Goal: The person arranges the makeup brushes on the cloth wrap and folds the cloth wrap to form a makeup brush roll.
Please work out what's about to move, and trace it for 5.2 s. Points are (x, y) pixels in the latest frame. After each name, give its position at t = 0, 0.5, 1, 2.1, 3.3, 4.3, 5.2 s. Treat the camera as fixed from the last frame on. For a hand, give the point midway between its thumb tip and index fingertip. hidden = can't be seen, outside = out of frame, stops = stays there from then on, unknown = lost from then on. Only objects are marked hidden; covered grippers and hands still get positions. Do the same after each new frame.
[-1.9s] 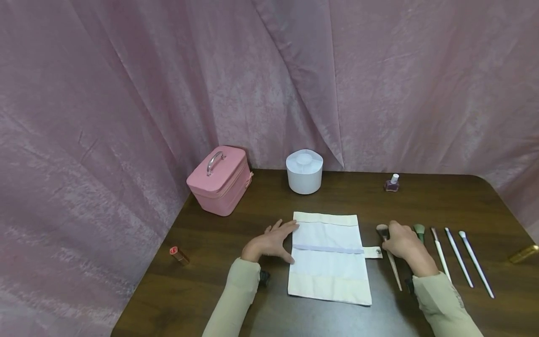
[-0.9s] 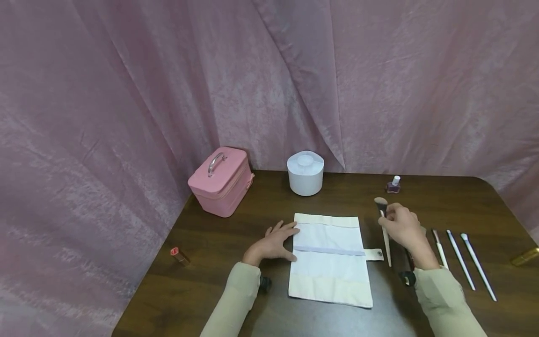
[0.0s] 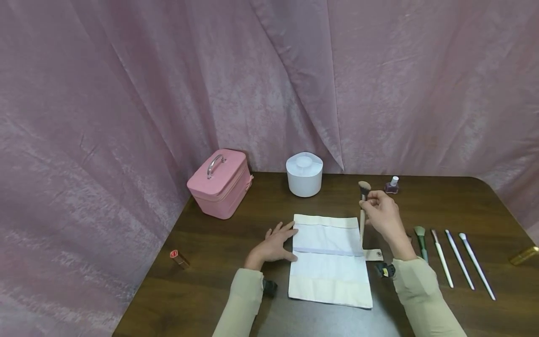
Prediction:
beige-handled angled makeup brush: (363, 214) (345, 211) (326, 207) (304, 221) (302, 235) (301, 241) (302, 248)
right hand: (360, 198) (344, 194) (327, 192) (303, 206) (301, 221) (300, 226) (300, 232)

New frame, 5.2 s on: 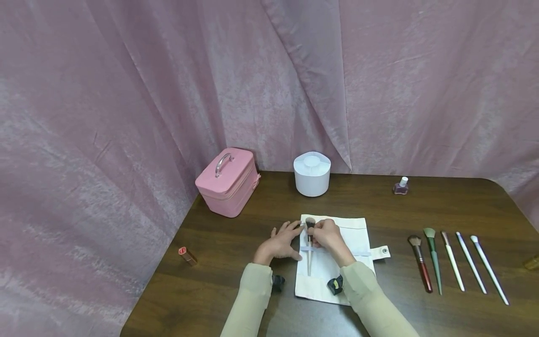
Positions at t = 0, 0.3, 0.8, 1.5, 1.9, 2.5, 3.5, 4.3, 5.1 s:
right hand: (308, 232) (309, 233) (309, 239) (309, 243) (313, 234) (334, 222) (395, 231) (415, 246) (412, 247)

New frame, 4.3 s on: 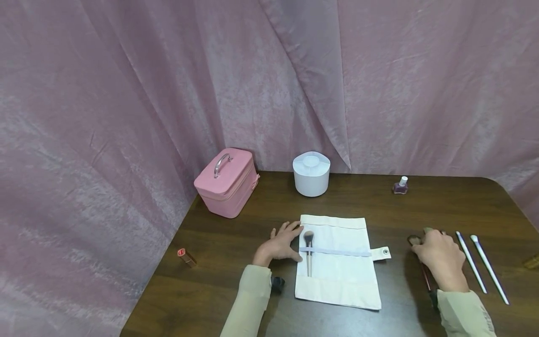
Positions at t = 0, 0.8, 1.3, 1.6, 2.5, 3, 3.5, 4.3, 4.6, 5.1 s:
red-handled makeup brush: (422, 265) (420, 259) (404, 251) (391, 238) (355, 211) (336, 208) (326, 215) (323, 227) (323, 234) (323, 239)
right hand: (416, 246) (412, 247) (396, 234) (383, 223) (352, 199) (334, 197) (324, 204) (320, 218) (320, 223) (321, 228)

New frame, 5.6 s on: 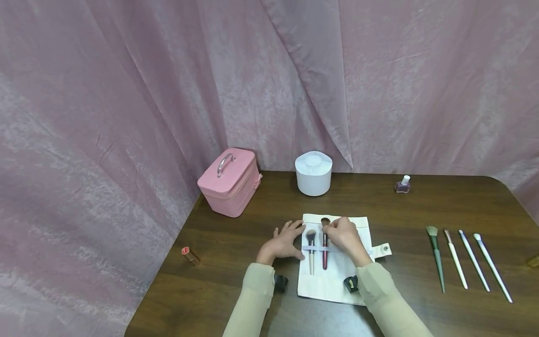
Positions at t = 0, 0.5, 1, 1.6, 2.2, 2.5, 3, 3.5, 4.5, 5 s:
red-handled makeup brush: (325, 243) (325, 250) (325, 256) stops
right hand: (323, 232) (325, 236) (325, 240) (326, 240) (350, 218) (366, 216) (399, 222) (425, 233) stops

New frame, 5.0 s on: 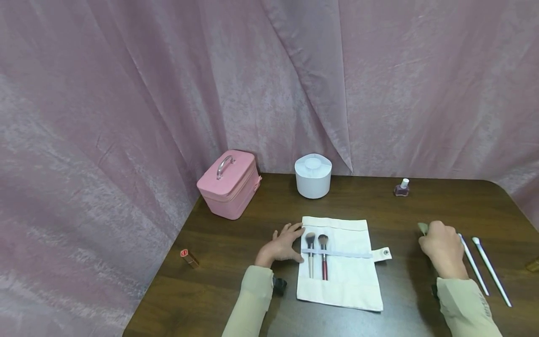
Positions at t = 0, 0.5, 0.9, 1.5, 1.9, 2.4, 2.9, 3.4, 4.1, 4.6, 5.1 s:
green makeup brush: (431, 253) (414, 237) (400, 224) (379, 212) (365, 208) (348, 215) (341, 222) (341, 225) (337, 245) (338, 253) (338, 258)
right hand: (425, 238) (408, 217) (399, 204) (381, 197) (367, 194) (350, 202) (343, 208) (342, 210) (334, 226) (335, 234) (335, 240)

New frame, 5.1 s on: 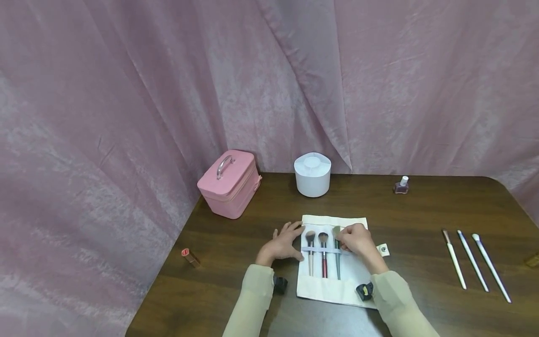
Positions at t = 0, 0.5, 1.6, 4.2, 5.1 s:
thin cream-handled makeup brush: (454, 258) (454, 258) (454, 258) (448, 254) (416, 232)
right hand: (335, 239) (336, 244) (356, 222) (439, 239) (408, 216)

